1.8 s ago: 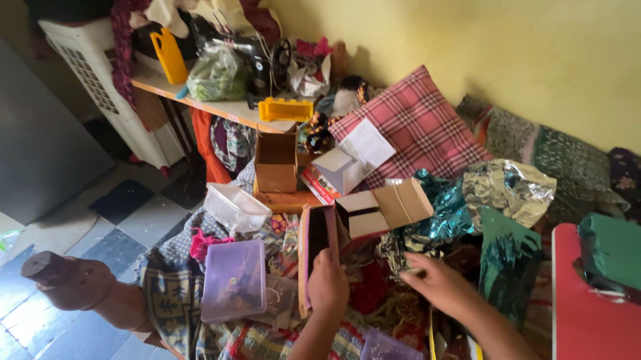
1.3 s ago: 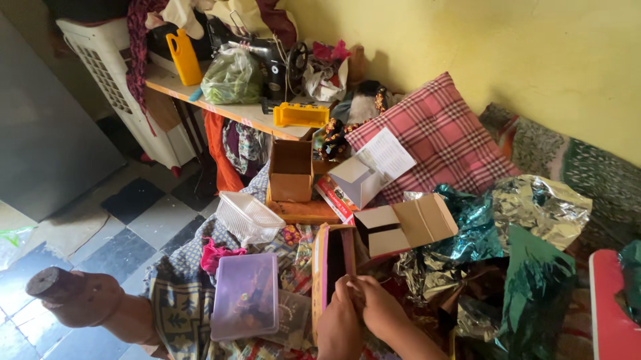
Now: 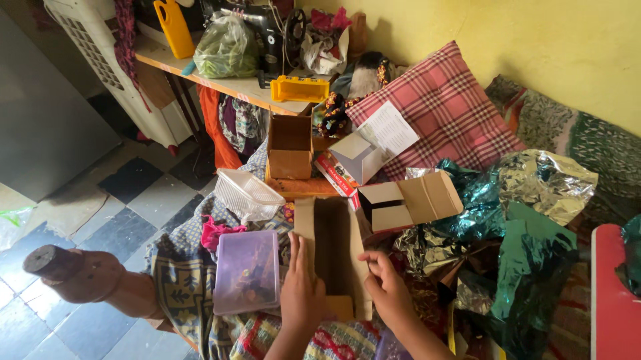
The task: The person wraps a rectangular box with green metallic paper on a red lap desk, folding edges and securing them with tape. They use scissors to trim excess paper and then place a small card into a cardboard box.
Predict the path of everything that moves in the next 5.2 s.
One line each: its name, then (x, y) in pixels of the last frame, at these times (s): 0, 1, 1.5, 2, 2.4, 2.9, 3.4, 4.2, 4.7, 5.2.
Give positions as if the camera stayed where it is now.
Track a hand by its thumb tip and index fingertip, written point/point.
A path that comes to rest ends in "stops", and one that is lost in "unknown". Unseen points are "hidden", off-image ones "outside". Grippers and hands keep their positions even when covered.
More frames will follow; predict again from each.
brown cardboard box with pink label: (333, 258) outside outside outside outside outside outside outside outside outside
left hand: (315, 281)/(300, 238) outside outside outside outside outside outside outside outside outside
right hand: (368, 276)/(363, 257) outside outside outside outside outside outside outside outside outside

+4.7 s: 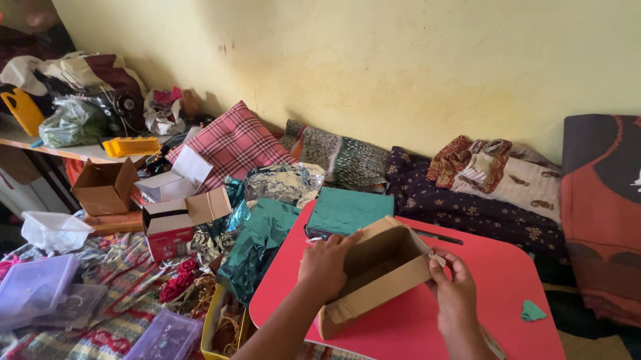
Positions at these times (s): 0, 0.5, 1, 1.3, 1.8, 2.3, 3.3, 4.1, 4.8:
brown cardboard box with pink label: (377, 272) (376, 271) (379, 270) (377, 268) (380, 266) (376, 266) (374, 268) (360, 267) (357, 267)
left hand: (337, 270)/(358, 231) (338, 268)/(358, 231) (339, 268)/(357, 231) (337, 265)/(356, 231) (337, 267)/(356, 232) (337, 265)/(355, 231) (334, 273)/(331, 222) (328, 267)/(324, 224) (306, 259)/(304, 241)
right hand: (434, 260)/(434, 252) (428, 257)/(440, 242) (430, 258)/(433, 246) (423, 252)/(434, 234) (429, 230)/(437, 228) (431, 237)/(432, 240) (415, 241)/(418, 237) stops

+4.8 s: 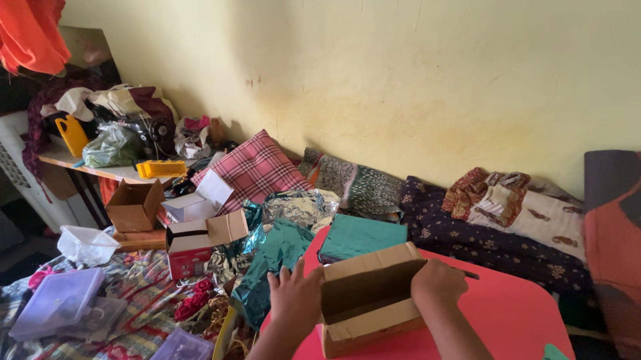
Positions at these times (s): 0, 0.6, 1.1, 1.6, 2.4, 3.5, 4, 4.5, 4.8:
brown cardboard box with pink label: (371, 298) (372, 292) (378, 286) (380, 289) (375, 295) (380, 292) (377, 293) (374, 296) (372, 296)
left hand: (319, 286)/(318, 268) (341, 284)/(317, 256) (387, 311)/(359, 260) (383, 317)/(360, 263) (382, 322)/(361, 270) (388, 330)/(359, 263) (371, 323)/(359, 257) (348, 280)/(347, 263) (338, 278)/(339, 259)
right hand: (427, 272)/(433, 273) (428, 273)/(435, 273) (429, 272)/(436, 273) (411, 262)/(418, 247) (388, 270)/(391, 263) (409, 292)/(415, 242) (413, 315)/(395, 253) (395, 296)/(399, 253) (407, 270)/(410, 245)

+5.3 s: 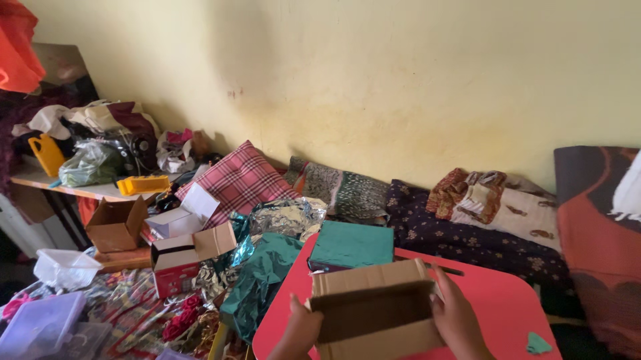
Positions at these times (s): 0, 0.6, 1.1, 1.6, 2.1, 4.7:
brown cardboard box with pink label: (373, 312) (405, 320) stops
left hand: (319, 314)/(292, 293) (351, 336)/(326, 289) (345, 355)/(307, 292) (287, 358)/(251, 310) outside/(185, 346) (163, 319)/(167, 313)
right hand: (432, 294)/(436, 266) (478, 321)/(475, 303) (467, 346)/(481, 319) (385, 341)/(385, 318) outside outside

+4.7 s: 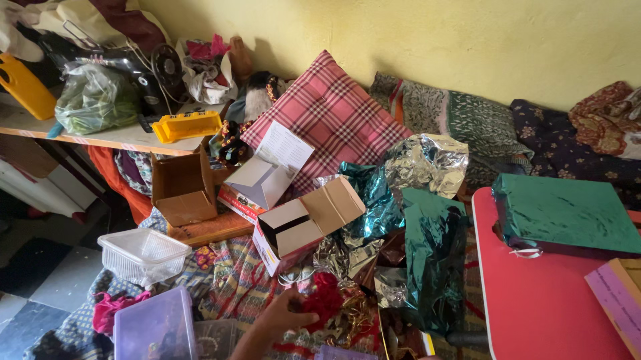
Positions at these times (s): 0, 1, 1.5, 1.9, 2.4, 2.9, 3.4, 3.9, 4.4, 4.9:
small white card with gold earrings: hidden hidden hidden hidden hidden (396, 328) (400, 323) (426, 298) (465, 307) (494, 300)
red string bundle: (322, 298) (293, 309) (292, 325) stops
left hand: (314, 320)/(303, 306) (322, 331)/(326, 318) (332, 337)/(336, 322) (340, 332)/(338, 318) (339, 317)/(334, 305) (364, 314)/(370, 327) (394, 323)/(396, 319) (411, 299)/(414, 282) (447, 309)/(444, 298) (474, 311)/(458, 305)
right hand: outside/(398, 356) (418, 312)/(413, 294) (404, 336)/(401, 322) (402, 354)/(401, 344) (397, 351)/(407, 355) (408, 338)/(406, 330) (416, 329)/(415, 317) (441, 297)/(436, 282) (487, 310)/(479, 283) (526, 315)/(522, 297)

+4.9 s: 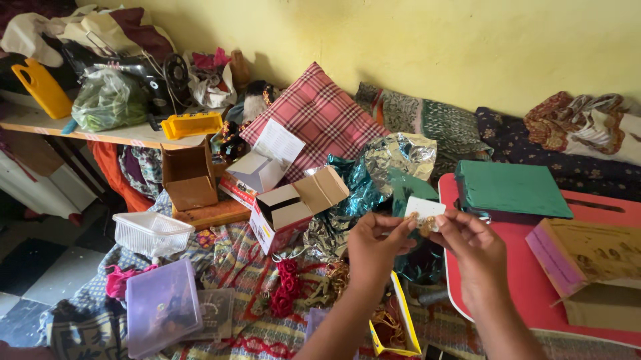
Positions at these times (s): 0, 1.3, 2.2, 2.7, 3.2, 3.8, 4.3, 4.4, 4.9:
brown cardboard box with pink label: (589, 268) (589, 268) (589, 268) (554, 264) (573, 277) (570, 272) (571, 276) (572, 278) (568, 270)
small white card with gold earrings: (425, 215) (614, 230) outside outside outside outside outside outside outside
left hand: (410, 221)/(402, 222) (595, 228)/(593, 224) outside outside outside outside outside outside outside
right hand: (444, 221)/(445, 214) (638, 252)/(623, 244) outside outside outside outside outside outside outside

